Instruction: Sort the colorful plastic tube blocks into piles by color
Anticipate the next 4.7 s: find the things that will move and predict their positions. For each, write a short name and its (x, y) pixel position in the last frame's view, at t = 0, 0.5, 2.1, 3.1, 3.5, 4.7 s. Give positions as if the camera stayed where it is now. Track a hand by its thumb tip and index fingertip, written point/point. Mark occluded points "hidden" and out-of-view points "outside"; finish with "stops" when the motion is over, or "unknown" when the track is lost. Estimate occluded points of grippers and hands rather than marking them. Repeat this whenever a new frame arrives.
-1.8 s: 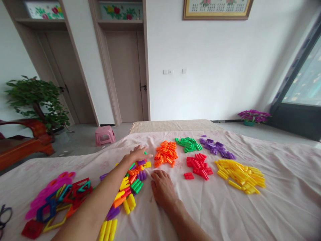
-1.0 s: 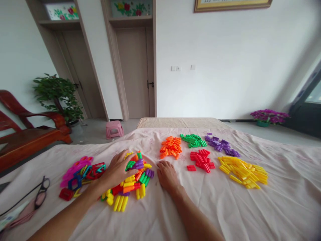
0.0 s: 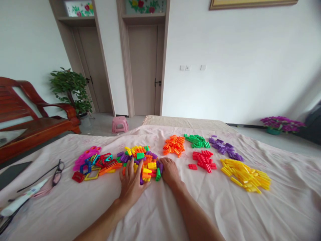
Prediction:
left hand: (148, 181)/(142, 162) (121, 170)/(124, 168) unknown

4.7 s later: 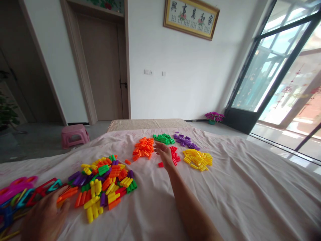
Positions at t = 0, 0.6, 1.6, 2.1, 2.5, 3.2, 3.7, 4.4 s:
purple tube block: (131, 175) (130, 174) (169, 144) hidden hidden hidden hidden hidden
green tube block: (131, 186) (131, 186) (131, 186) (131, 186) (131, 186) (131, 188) (153, 158) hidden
right hand: (156, 150)/(155, 144) (134, 177)/(126, 173) (168, 145)/(169, 148) (182, 146)/(185, 142) (168, 148)/(168, 143) (130, 197)/(130, 186) (152, 159)/(153, 159) (141, 165)/(138, 161)

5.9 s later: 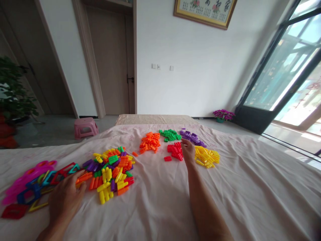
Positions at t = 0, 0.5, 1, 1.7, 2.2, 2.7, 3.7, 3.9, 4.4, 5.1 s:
red tube block: (129, 181) (128, 179) (128, 177) (128, 175) (140, 161) (140, 163) hidden hidden hidden hidden
left hand: (83, 179)/(83, 171) (83, 180)/(83, 171) (116, 187)/(117, 174) unknown
right hand: (182, 144)/(181, 140) (130, 184)/(128, 176) (129, 181)/(128, 177) (126, 181)/(127, 175) (139, 164)/(143, 162) (138, 165)/(142, 163) (118, 189)/(114, 179) (124, 179)/(123, 174) (148, 151)/(150, 145) (127, 196)/(124, 187)

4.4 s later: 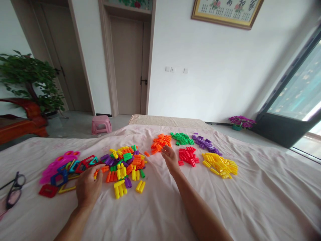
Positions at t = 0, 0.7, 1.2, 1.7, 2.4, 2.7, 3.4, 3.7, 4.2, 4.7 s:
yellow tube block: (140, 186) (140, 186) (169, 149) hidden hidden hidden hidden hidden hidden hidden
orange tube block: hidden hidden hidden (141, 165) (141, 166) (156, 155) hidden hidden hidden hidden
right hand: (161, 153)/(163, 147) (140, 195)/(137, 185) (170, 148)/(170, 151) unknown

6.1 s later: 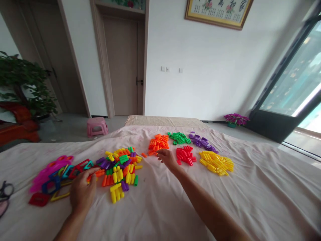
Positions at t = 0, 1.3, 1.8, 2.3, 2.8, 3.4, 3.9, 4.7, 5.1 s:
yellow tube block: (138, 167) (204, 156) hidden hidden hidden hidden hidden hidden hidden
yellow tube block: (138, 159) (138, 159) (138, 159) (148, 160) (202, 160) hidden hidden hidden hidden
yellow tube block: hidden hidden hidden hidden hidden (132, 168) (132, 168) (200, 159) hidden
right hand: (158, 155)/(157, 153) (203, 154)/(203, 151) (145, 162)/(144, 157) (149, 163)/(148, 159) (198, 160)/(199, 153) (182, 161)/(178, 157) (135, 162)/(136, 164) (201, 157)/(198, 154) (182, 159)/(178, 156)

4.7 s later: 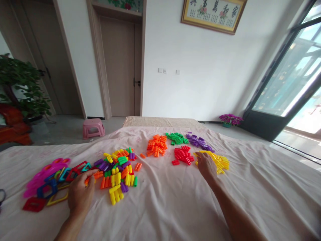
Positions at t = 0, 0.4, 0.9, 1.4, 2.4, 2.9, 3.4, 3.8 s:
orange tube block: (138, 167) (138, 167) (138, 167) (144, 153) hidden hidden hidden hidden
yellow tube block: (129, 180) (129, 180) (129, 180) (129, 180) (139, 165) (195, 146) hidden hidden
right hand: (198, 157)/(196, 154) (180, 159)/(177, 156) (138, 170)/(135, 169) (146, 157)/(144, 153) (139, 167)/(137, 164) (192, 143)/(193, 145) (173, 143)/(174, 142) (130, 174)/(124, 168)

